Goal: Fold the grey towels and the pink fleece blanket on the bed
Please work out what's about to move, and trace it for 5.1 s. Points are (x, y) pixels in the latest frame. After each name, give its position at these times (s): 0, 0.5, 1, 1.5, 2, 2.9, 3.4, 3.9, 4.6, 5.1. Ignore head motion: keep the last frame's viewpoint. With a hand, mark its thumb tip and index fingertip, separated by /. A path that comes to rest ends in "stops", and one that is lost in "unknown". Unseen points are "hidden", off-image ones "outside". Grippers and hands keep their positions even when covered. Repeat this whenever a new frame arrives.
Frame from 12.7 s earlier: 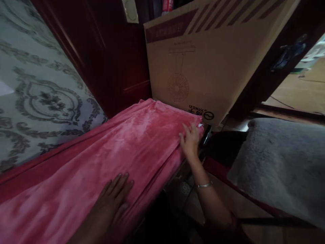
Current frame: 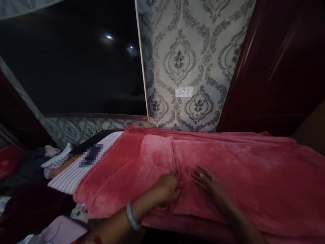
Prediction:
pink fleece blanket: (223, 176) (214, 180) (214, 179) (233, 185) (241, 189) (239, 182) (236, 179) (231, 180) (218, 176) (209, 173)
left hand: (179, 190)/(183, 181) (177, 212)/(180, 193) (171, 198)/(182, 188) (195, 206)/(203, 201) (213, 205)/(214, 200) (214, 225)/(220, 211) (156, 179)/(147, 168) (157, 183)/(146, 167) (152, 185)/(143, 172) unknown
right hand: (201, 172)/(197, 165) (177, 149)/(178, 144) (173, 142)/(172, 134) (192, 149)/(191, 141) (195, 147)/(195, 139) (197, 151)/(196, 142) (211, 184)/(206, 168) (210, 186)/(207, 172) (177, 149)/(173, 141) (158, 141)/(162, 142)

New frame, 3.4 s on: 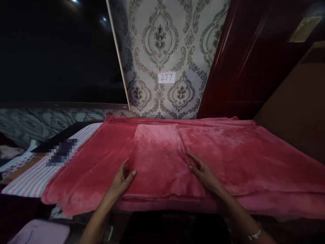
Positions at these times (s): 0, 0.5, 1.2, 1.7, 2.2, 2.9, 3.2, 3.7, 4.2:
pink fleece blanket: (208, 159) (205, 160) (192, 157) (183, 155) (171, 153) (159, 161) (182, 162) (178, 159) (178, 160)
left hand: (136, 170)/(128, 159) (137, 173)/(127, 159) (132, 176)/(124, 164) unknown
right hand: (188, 166)/(185, 153) (187, 168)/(185, 156) (159, 138)/(155, 130) (140, 132)/(144, 132) (139, 119)/(143, 120) (141, 128)/(139, 123) (157, 132)/(156, 129) (154, 154)/(151, 145) (150, 135)/(149, 129)

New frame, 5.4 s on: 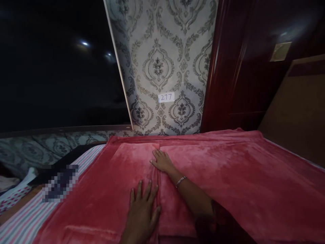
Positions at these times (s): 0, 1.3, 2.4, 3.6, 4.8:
pink fleece blanket: (190, 183) (190, 183) (200, 155) (211, 168) (208, 172)
left hand: (154, 205)/(157, 187) (185, 160)/(184, 152) unknown
right hand: (151, 161)/(153, 152) (281, 170)/(284, 163) (257, 135)/(255, 138) (318, 187)/(320, 181) outside

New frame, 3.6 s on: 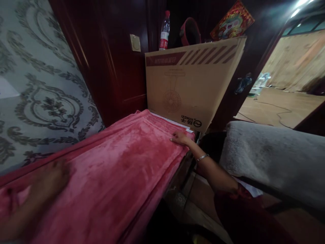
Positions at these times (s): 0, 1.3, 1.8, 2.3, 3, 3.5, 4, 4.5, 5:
pink fleece blanket: (99, 186) (88, 203) (83, 199) (68, 212) outside outside outside outside outside
left hand: (78, 165)/(76, 164) (138, 203)/(147, 189) (127, 179)/(131, 166) (123, 183)/(121, 168) (82, 167)/(83, 165) unknown
right hand: (170, 139)/(171, 135) (177, 141)/(181, 143) (176, 141)/(180, 143) (173, 135)/(174, 136) (106, 237)/(96, 243) outside outside outside (106, 157)/(107, 152)

